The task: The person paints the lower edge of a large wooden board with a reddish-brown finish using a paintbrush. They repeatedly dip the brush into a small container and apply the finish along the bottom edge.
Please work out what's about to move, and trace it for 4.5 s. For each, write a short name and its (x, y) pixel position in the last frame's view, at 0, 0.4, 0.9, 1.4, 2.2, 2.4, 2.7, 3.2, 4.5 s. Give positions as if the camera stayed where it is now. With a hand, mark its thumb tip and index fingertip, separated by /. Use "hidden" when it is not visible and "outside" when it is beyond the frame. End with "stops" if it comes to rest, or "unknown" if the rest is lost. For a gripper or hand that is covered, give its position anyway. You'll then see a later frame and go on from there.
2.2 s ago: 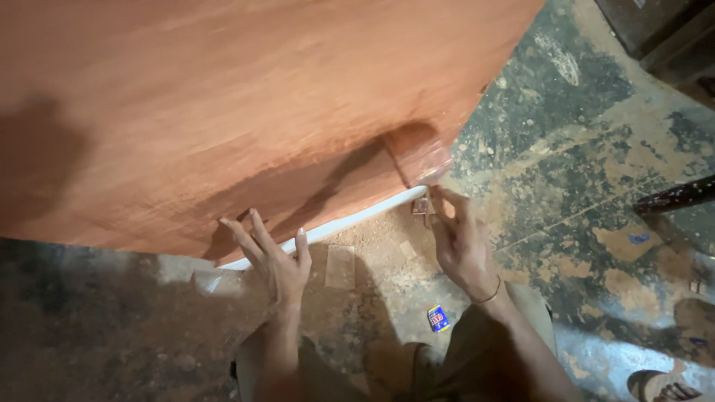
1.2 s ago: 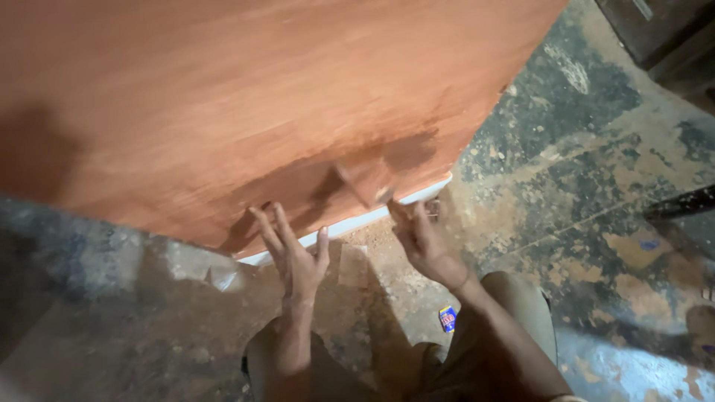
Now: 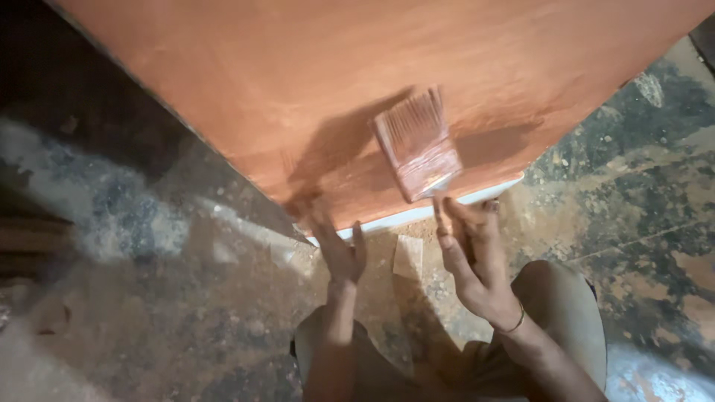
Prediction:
wide flat paintbrush: (429, 176) (379, 250) (366, 188) (336, 217) (326, 208) (352, 173) (366, 258) (405, 182) (505, 158)
left hand: (355, 220)/(316, 202) (322, 226)/(287, 208) (305, 233)/(289, 212) (297, 233)/(298, 214) (279, 238)/(285, 213) (290, 240)/(293, 214) (291, 240)/(292, 214) (298, 234)/(290, 212) (369, 215)/(335, 192)
right hand: (448, 246)/(452, 212) (386, 269)/(385, 246) (381, 253)/(379, 224) (365, 264)/(357, 237) (360, 260)/(351, 222) (374, 250)/(375, 208) (379, 275)/(375, 253) (413, 246)/(418, 215) (507, 216)/(513, 191)

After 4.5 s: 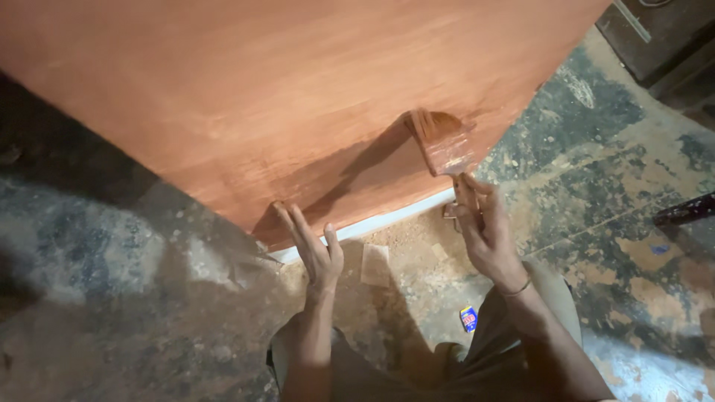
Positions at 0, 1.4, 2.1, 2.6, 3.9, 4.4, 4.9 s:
wide flat paintbrush: (450, 159) (516, 166) (494, 177) (446, 191) (369, 238) (453, 192) (458, 197)
right hand: (458, 213)/(461, 189) (498, 198)/(506, 182) (478, 205)/(489, 189) (445, 225)/(450, 205) (404, 266)/(396, 228) (448, 222)/(457, 200) (452, 221)/(460, 207)

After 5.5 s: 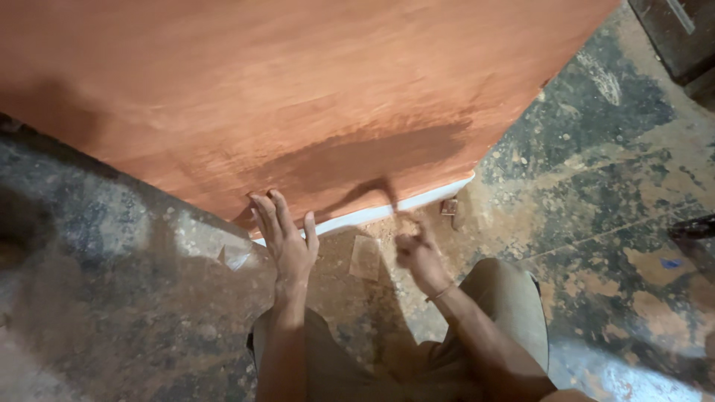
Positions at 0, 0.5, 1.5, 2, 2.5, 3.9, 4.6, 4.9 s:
wide flat paintbrush: (397, 210) (373, 216) (357, 227) (380, 201) (378, 201) (528, 224) (512, 281) (474, 262)
small round container of reddish-brown finish: hidden hidden hidden hidden hidden (501, 278) (506, 285) (457, 276)
left hand: (311, 213)/(273, 191) (311, 213)/(273, 191) (310, 214)/(273, 192) (309, 213)/(271, 191) (285, 214)/(253, 195) (436, 269)/(425, 243) (486, 272)/(474, 276) (440, 261)/(431, 264)
right hand: (399, 253)/(408, 218) (385, 255)/(383, 231) (382, 256)/(376, 240) (396, 243)/(402, 218) (381, 247)/(392, 219) (543, 264)/(537, 236) (533, 282)/(529, 281) (489, 265)/(493, 264)

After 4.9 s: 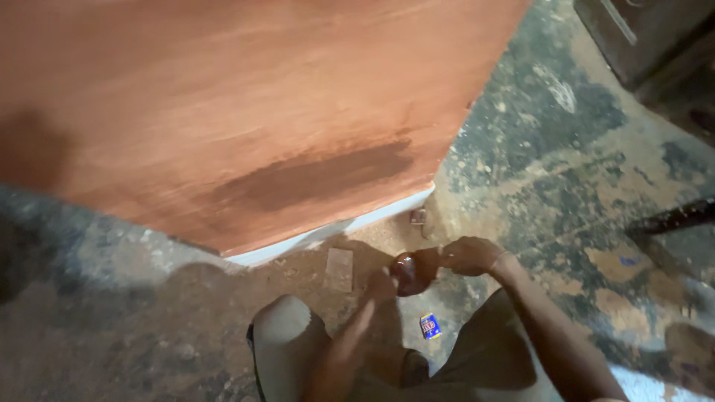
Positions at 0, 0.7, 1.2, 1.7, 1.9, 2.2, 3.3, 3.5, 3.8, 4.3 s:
wide flat paintbrush: (430, 260) (359, 280) (354, 269) (358, 278) (364, 274) (372, 273) (328, 251) (278, 249) (391, 218) (297, 270)
small round container of reddish-brown finish: (409, 274) (337, 279) stops
left hand: (400, 262)/(394, 266) (321, 269)/(317, 268) (229, 254)/(198, 250) (239, 255)/(211, 245) (237, 257)/(204, 246) (234, 258)/(213, 244) (224, 258)/(219, 241) (213, 259)/(217, 244) stops
right hand: (443, 262)/(448, 261) (365, 277)/(370, 276) (361, 276)/(362, 271) (368, 281)/(365, 280) (380, 279)/(366, 275) (391, 277)/(380, 272) (355, 274)/(347, 258) (316, 269)/(305, 255) (394, 240)/(397, 230) (317, 271)/(311, 268)

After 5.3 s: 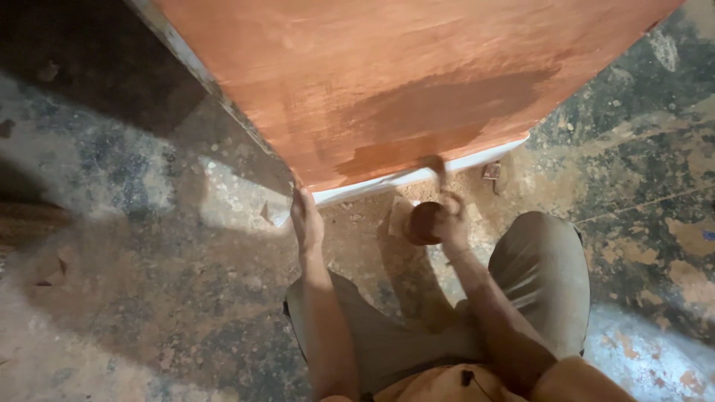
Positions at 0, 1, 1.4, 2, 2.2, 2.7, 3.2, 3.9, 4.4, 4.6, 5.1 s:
wide flat paintbrush: (441, 185) (410, 173) (394, 179) (300, 211) (369, 181) (294, 218) (382, 191) (403, 185) (390, 191) (375, 190) (427, 183)
left hand: (302, 188)/(299, 172) (301, 187)/(300, 170) (269, 202)/(266, 187) (233, 230)/(221, 211) (249, 212)/(240, 194) (267, 208)/(261, 188) (284, 196)/(288, 173) (274, 200)/(276, 178) (273, 201)/(274, 179) (275, 201)/(276, 178) (282, 194)/(282, 173)
right hand: (434, 205)/(445, 185) (401, 217)/(408, 197) (398, 208)/(399, 197) (323, 225)/(317, 219) (377, 213)/(378, 199) (327, 234)/(325, 221) (374, 221)/(377, 200) (387, 209)/(394, 199) (387, 210)/(388, 205) (369, 210)/(373, 204) (412, 196)/(414, 197)

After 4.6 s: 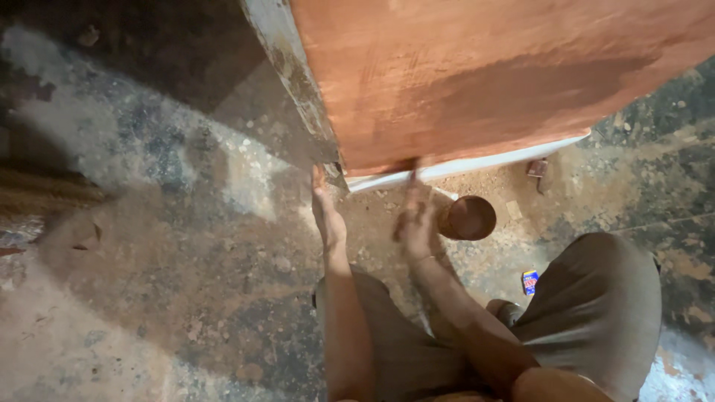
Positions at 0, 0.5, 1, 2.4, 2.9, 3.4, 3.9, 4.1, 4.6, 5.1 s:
wide flat paintbrush: (412, 185) (468, 182) (419, 199) (596, 162) (499, 182) (502, 196) (533, 172) (466, 188) (461, 195) (465, 226)
left hand: (315, 188)/(315, 165) (321, 182)/(320, 160) (330, 176)/(328, 158) (450, 162)/(414, 137) (446, 162)/(412, 136) (446, 165)/(412, 139) (448, 161)/(416, 135) (451, 161)/(423, 133) (448, 164)/(424, 134) (447, 165)/(429, 135)
right hand: (404, 205)/(409, 199) (452, 195)/(452, 195) (425, 221)/(427, 207) (586, 188)/(591, 177) (521, 210)/(530, 194) (525, 219)/(527, 201) (529, 196)/(532, 188) (489, 216)/(494, 203) (487, 221)/(492, 200) (477, 241)/(473, 229)

